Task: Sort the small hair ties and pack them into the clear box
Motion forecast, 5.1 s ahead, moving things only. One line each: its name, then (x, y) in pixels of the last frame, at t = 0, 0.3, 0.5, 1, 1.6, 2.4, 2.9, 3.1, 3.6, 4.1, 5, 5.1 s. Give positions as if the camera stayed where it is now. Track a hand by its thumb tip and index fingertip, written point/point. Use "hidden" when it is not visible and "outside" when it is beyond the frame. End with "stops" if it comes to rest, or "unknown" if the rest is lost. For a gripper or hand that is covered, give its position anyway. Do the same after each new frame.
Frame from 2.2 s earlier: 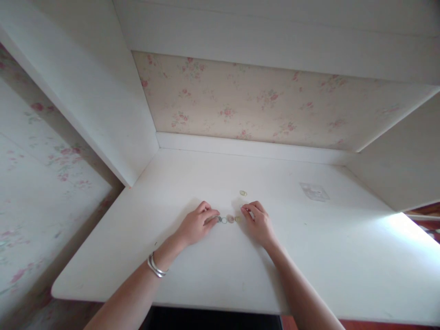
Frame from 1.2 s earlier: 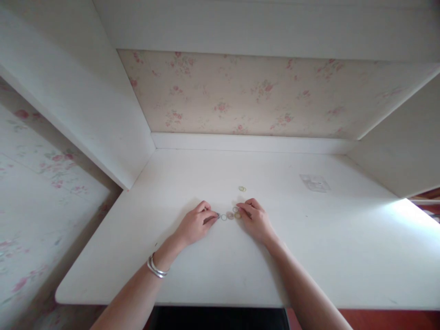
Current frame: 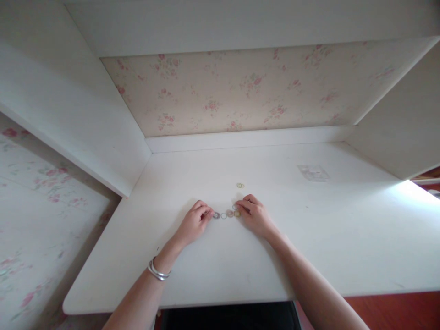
left hand: (213, 212)/(215, 215) (211, 210)/(212, 213) (217, 215)/(219, 215) (225, 218)/(226, 220) (204, 204)/(207, 204) (206, 207)/(209, 208) (206, 207)/(209, 208) (206, 206)/(209, 208) (206, 207)/(209, 208) (207, 207)/(210, 209) (240, 187)/(242, 187) (240, 186)/(242, 187)
right hand: (240, 206)/(235, 206) (240, 206)/(234, 205) (241, 206)/(234, 204) (244, 206)/(234, 205) (243, 207)/(240, 210) (217, 218)/(215, 219) (215, 219)/(213, 218) (219, 213)/(218, 212) (243, 190)/(241, 190) (240, 207)/(237, 208) (256, 199)/(252, 202) (256, 200)/(252, 202)

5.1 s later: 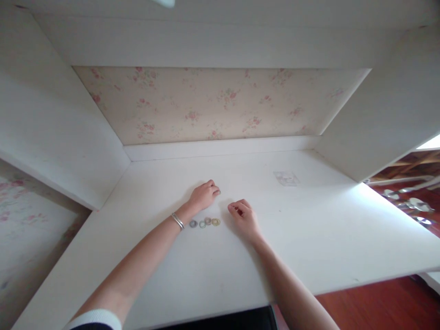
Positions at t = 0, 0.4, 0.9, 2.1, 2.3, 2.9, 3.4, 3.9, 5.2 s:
yellow hair tie: (217, 193) (217, 193) (217, 193) (217, 193) (216, 194) (218, 213) (213, 222) stops
left hand: (218, 193)/(220, 195) (217, 194)/(219, 196) (204, 193)/(205, 197) (189, 214)/(192, 218) (187, 214)/(190, 216) stops
right hand: (231, 207)/(228, 209) (232, 207)/(228, 209) (231, 207)/(227, 209) (223, 207)/(220, 202) (218, 199)/(215, 197) (219, 212)/(217, 215) (213, 226)/(214, 224) (215, 225)/(213, 225) (275, 180)/(283, 176)

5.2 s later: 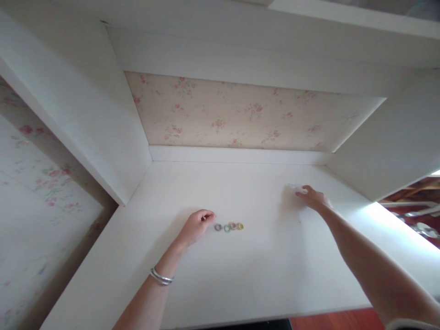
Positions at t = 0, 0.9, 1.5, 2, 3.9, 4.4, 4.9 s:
clear plastic compartment box: (300, 192) (213, 214) (212, 208) (224, 204) (225, 209) stops
clear plastic lid: (300, 189) (214, 211) (247, 200) (258, 199) (262, 206) stops
left hand: (215, 215)/(217, 217) (219, 222)/(211, 198) (218, 216)/(208, 195) (227, 212)/(219, 194) unknown
right hand: (295, 192)/(302, 188) (223, 217)/(219, 207) (258, 198)/(254, 202) (267, 200)/(261, 206) (224, 231)/(221, 231) stops

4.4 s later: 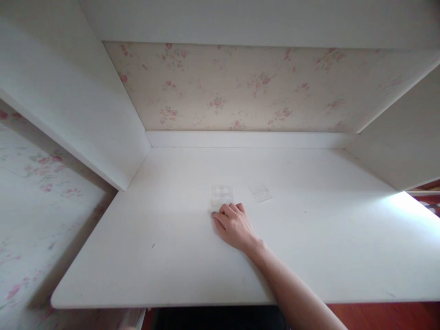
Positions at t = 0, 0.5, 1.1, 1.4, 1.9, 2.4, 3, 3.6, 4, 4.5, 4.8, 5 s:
purple hair tie: hidden hidden (216, 215) (216, 215) (217, 214) (222, 202) stops
right hand: (218, 219)/(215, 219) (219, 216)/(216, 218) (226, 202)/(222, 200) (230, 200)/(227, 198) (233, 203)/(229, 202) (237, 203)/(233, 203) (218, 219)/(216, 220) (230, 208)/(227, 208) (234, 199)/(231, 198) (228, 200)/(225, 199) (237, 197)/(233, 197) (235, 199)/(231, 199)

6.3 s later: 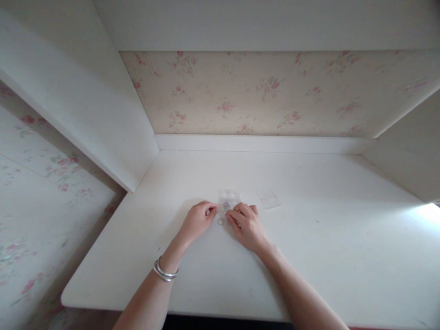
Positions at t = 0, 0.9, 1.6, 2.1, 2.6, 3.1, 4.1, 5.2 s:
dark grey hair tie: (220, 222) (220, 222) (227, 206) stops
green hair tie: (230, 221) (230, 221) hidden hidden (231, 221) (229, 220) (234, 206) (234, 206)
left hand: (217, 209)/(220, 210) (220, 221)/(220, 222) (225, 206)/(225, 209) (221, 203)/(223, 203) (228, 220)/(231, 220) (228, 219)/(229, 222) (224, 203)/(226, 205) (228, 214)/(231, 216)
right hand: (230, 216)/(226, 216) (242, 204)/(239, 204) (233, 226)/(230, 227) (234, 223)/(231, 226) (243, 206)/(239, 204) (247, 205)/(243, 203) (232, 228)/(232, 232) (241, 206)/(238, 206)

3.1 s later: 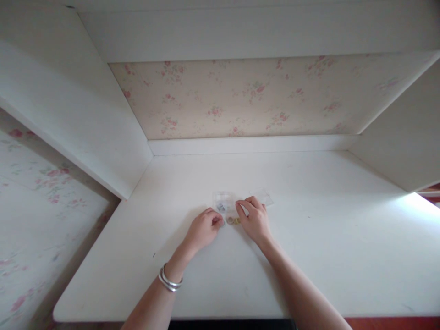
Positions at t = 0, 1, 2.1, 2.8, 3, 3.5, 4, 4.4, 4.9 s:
green hair tie: (223, 222) (228, 208) (228, 208) (228, 208) (228, 208) (228, 208) (228, 208) (228, 208) hidden
pink hair tie: (230, 220) (230, 220) (230, 220) (230, 221) (231, 221) (231, 221) (221, 197) (221, 200) hidden
left hand: (221, 221)/(223, 223) (217, 205)/(219, 206) (221, 216)/(224, 217) (230, 226)/(233, 223) (231, 225)/(235, 223) (230, 222)/(234, 225) (219, 196)/(221, 197) (217, 199)/(219, 200) (226, 225)/(230, 222)
right hand: (239, 205)/(236, 204) (225, 229)/(226, 233) (234, 207)/(231, 207) (240, 204)/(237, 205) (241, 205)/(237, 205) (239, 207)/(235, 207) (233, 223)/(231, 225) (233, 221)/(231, 226) (227, 203)/(224, 204)

